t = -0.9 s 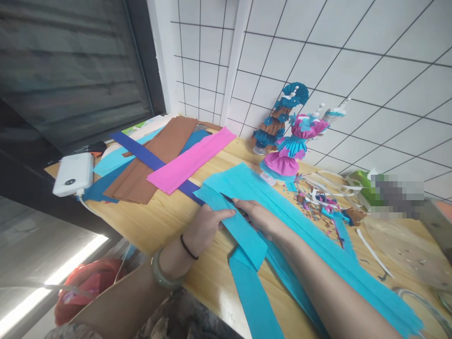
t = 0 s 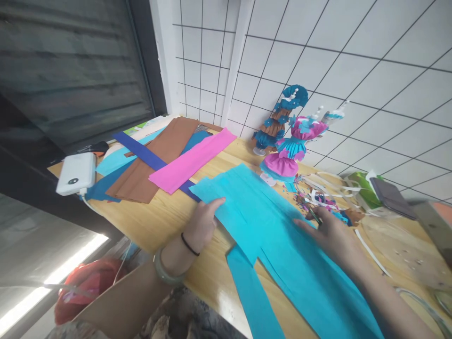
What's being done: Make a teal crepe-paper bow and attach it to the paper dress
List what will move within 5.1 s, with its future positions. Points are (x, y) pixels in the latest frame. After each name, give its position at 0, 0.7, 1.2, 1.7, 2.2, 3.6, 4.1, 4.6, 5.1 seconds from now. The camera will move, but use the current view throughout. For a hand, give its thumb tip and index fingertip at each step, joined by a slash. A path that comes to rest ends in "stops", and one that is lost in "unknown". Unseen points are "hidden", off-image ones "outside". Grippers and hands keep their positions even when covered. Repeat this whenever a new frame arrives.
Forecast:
large teal crepe-paper sheet: (304, 252) (317, 260) (332, 268) stops
long teal crepe-paper strip: (242, 252) (244, 263) (258, 273) (256, 273) (257, 275) (255, 272) stops
green and yellow scissors: (314, 215) (295, 226) (278, 237) (260, 237) (254, 230) (246, 218) (245, 218) (242, 213) (240, 209)
left hand: (228, 201)/(228, 193) (235, 203)/(237, 194) (239, 206)/(241, 200) (241, 209)/(243, 203) (241, 212)/(244, 205) (242, 213)/(243, 206) (241, 212)/(243, 204) (242, 213)/(244, 203) (241, 212)/(243, 199)

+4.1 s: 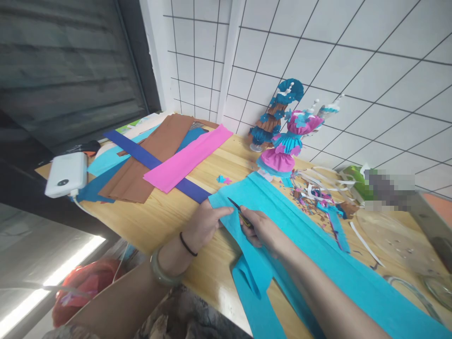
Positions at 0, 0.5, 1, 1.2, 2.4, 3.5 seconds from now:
large teal crepe-paper sheet: (325, 259) (325, 259) (325, 259) (325, 259) (325, 259) (333, 287)
green and yellow scissors: (242, 215) (239, 210) (237, 206) (236, 205) (236, 204) (369, 278)
left hand: (238, 209)/(239, 200) (239, 210)/(240, 200) (238, 209)/(239, 196) (237, 209)/(238, 193) (238, 212)/(240, 194) (235, 202)/(231, 193)
right hand: (239, 206)/(243, 224) (237, 202)/(248, 222) (235, 200)/(248, 217) (234, 199)/(247, 217) (231, 194)/(242, 210) (364, 280)/(363, 281)

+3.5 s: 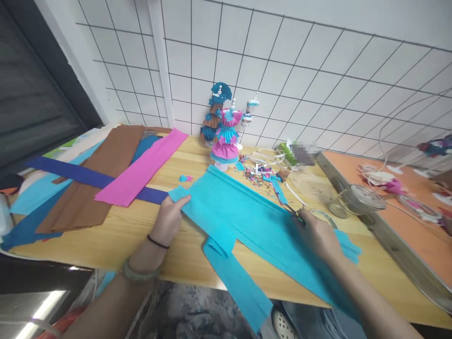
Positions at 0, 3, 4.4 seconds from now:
large teal crepe-paper sheet: (275, 231) (79, 180) (79, 180)
long teal crepe-paper strip: (221, 245) (219, 228) (218, 198)
green and yellow scissors: (297, 217) (323, 216) (319, 219)
left hand: (193, 194)/(190, 188) (198, 178)/(209, 174) (190, 180)/(190, 173)
right hand: (294, 219)/(296, 221) (314, 215)/(323, 215) (221, 187)/(223, 183)

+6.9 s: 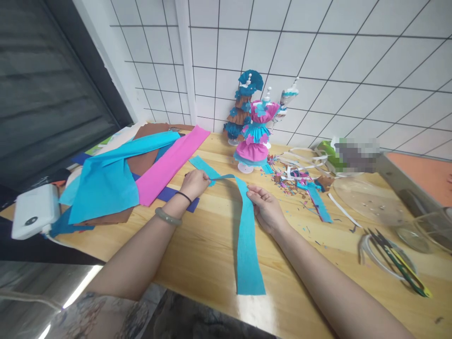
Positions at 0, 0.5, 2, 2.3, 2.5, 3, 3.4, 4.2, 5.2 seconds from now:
long teal crepe-paper strip: (246, 207) (247, 208) (228, 214) (217, 197) (223, 192) (235, 178) (235, 176) (229, 186) (217, 180)
small teal paper flower: (211, 183) (211, 182) (165, 168) stops
left hand: (211, 182)/(209, 182) (209, 180)/(209, 180) (223, 180)/(223, 179) unknown
right hand: (248, 194)/(250, 188) (248, 194)/(249, 189) (234, 205)/(234, 198) (227, 217)/(225, 210) (229, 210)/(229, 206) (236, 201)/(237, 197) (239, 202)/(236, 198) (239, 201)/(239, 195) (236, 231)/(231, 228)

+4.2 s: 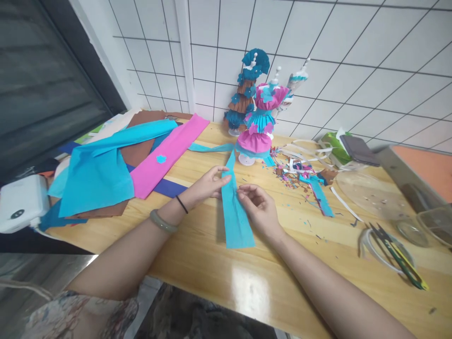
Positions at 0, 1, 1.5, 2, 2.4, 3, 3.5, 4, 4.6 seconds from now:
long teal crepe-paper strip: (229, 179) (217, 172) (217, 174) (221, 173) (221, 173) (225, 170) (231, 166) (223, 169) (223, 167)
left hand: (231, 178)/(231, 171) (228, 196)/(221, 170) (229, 197)/(221, 169) (230, 192)/(223, 163) (224, 178)/(220, 156) (228, 177)/(218, 151) (239, 191)/(239, 171) (240, 197)/(244, 188) (244, 202)/(247, 189)
right hand: (239, 194)/(240, 189) (236, 226)/(230, 223) (236, 228)/(227, 226) (241, 227)/(230, 221) (244, 223)/(235, 220) (251, 207)/(250, 200) (248, 208)/(248, 202) stops

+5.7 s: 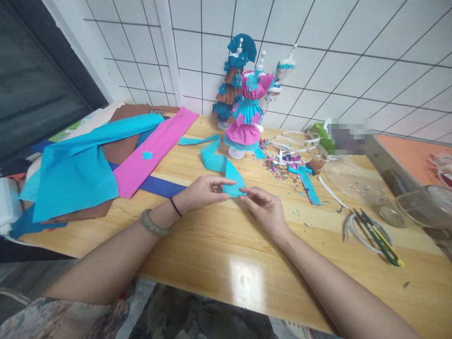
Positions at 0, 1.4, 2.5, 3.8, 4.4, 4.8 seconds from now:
left hand: (231, 199)/(236, 184) (230, 196)/(234, 192) (230, 194)/(232, 191) (232, 196)/(233, 197) (232, 192)/(228, 194) (233, 196)/(236, 192)

